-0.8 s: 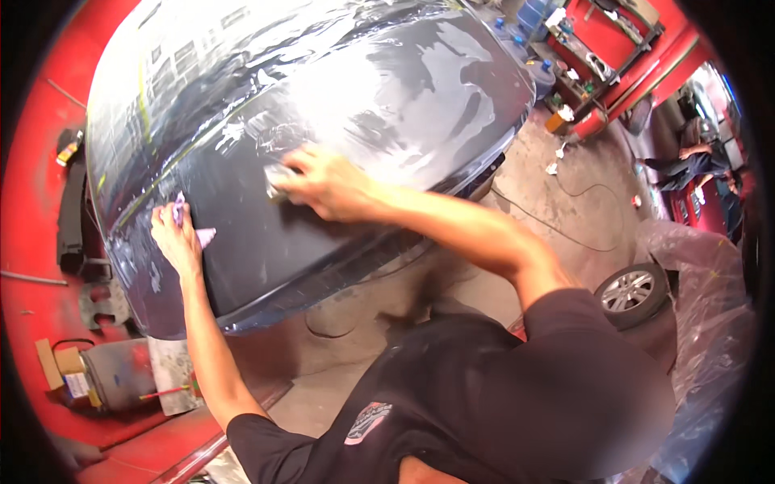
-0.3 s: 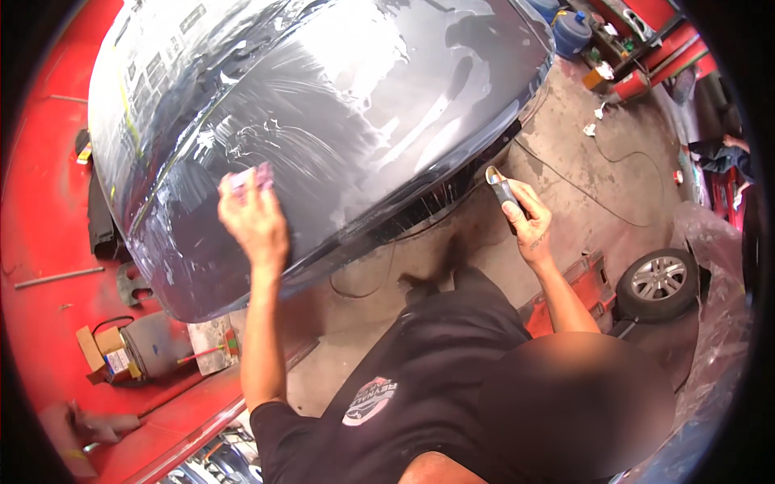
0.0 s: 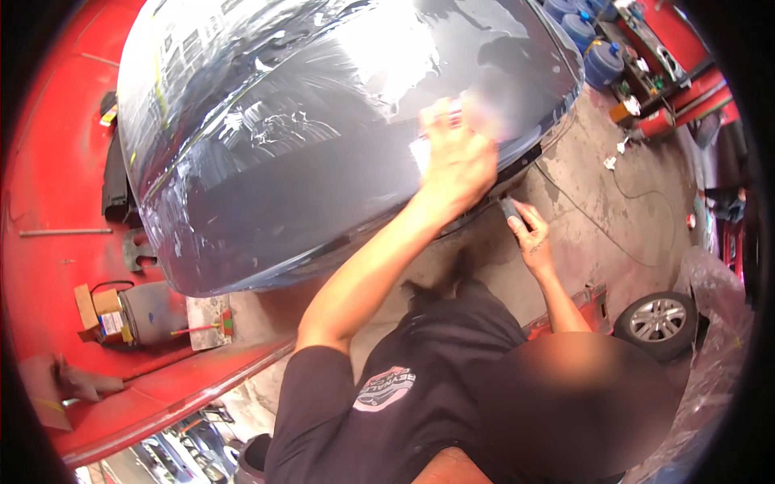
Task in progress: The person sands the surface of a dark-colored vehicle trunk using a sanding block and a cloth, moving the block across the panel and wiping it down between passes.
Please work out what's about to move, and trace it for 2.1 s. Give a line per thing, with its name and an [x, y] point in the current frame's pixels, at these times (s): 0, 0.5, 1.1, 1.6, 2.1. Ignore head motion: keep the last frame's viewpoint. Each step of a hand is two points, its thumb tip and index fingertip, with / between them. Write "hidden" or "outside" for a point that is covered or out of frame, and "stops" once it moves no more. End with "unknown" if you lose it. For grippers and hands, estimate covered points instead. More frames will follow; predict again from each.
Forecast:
pink-purple cloth: [446, 126] [276, 117] [326, 188] [327, 189] [178, 259]
gray sanding block: [512, 212] [547, 264] [522, 238] [519, 241] [512, 263]
left hand: [487, 141]/[492, 117] [295, 119]/[294, 107] [345, 183]/[341, 178] [354, 199]/[343, 181] [181, 258]/[174, 251]
right hand: [511, 217]/[511, 202] [545, 266]/[549, 259] [521, 243]/[523, 234] [515, 242]/[515, 233] [507, 265]/[514, 253]

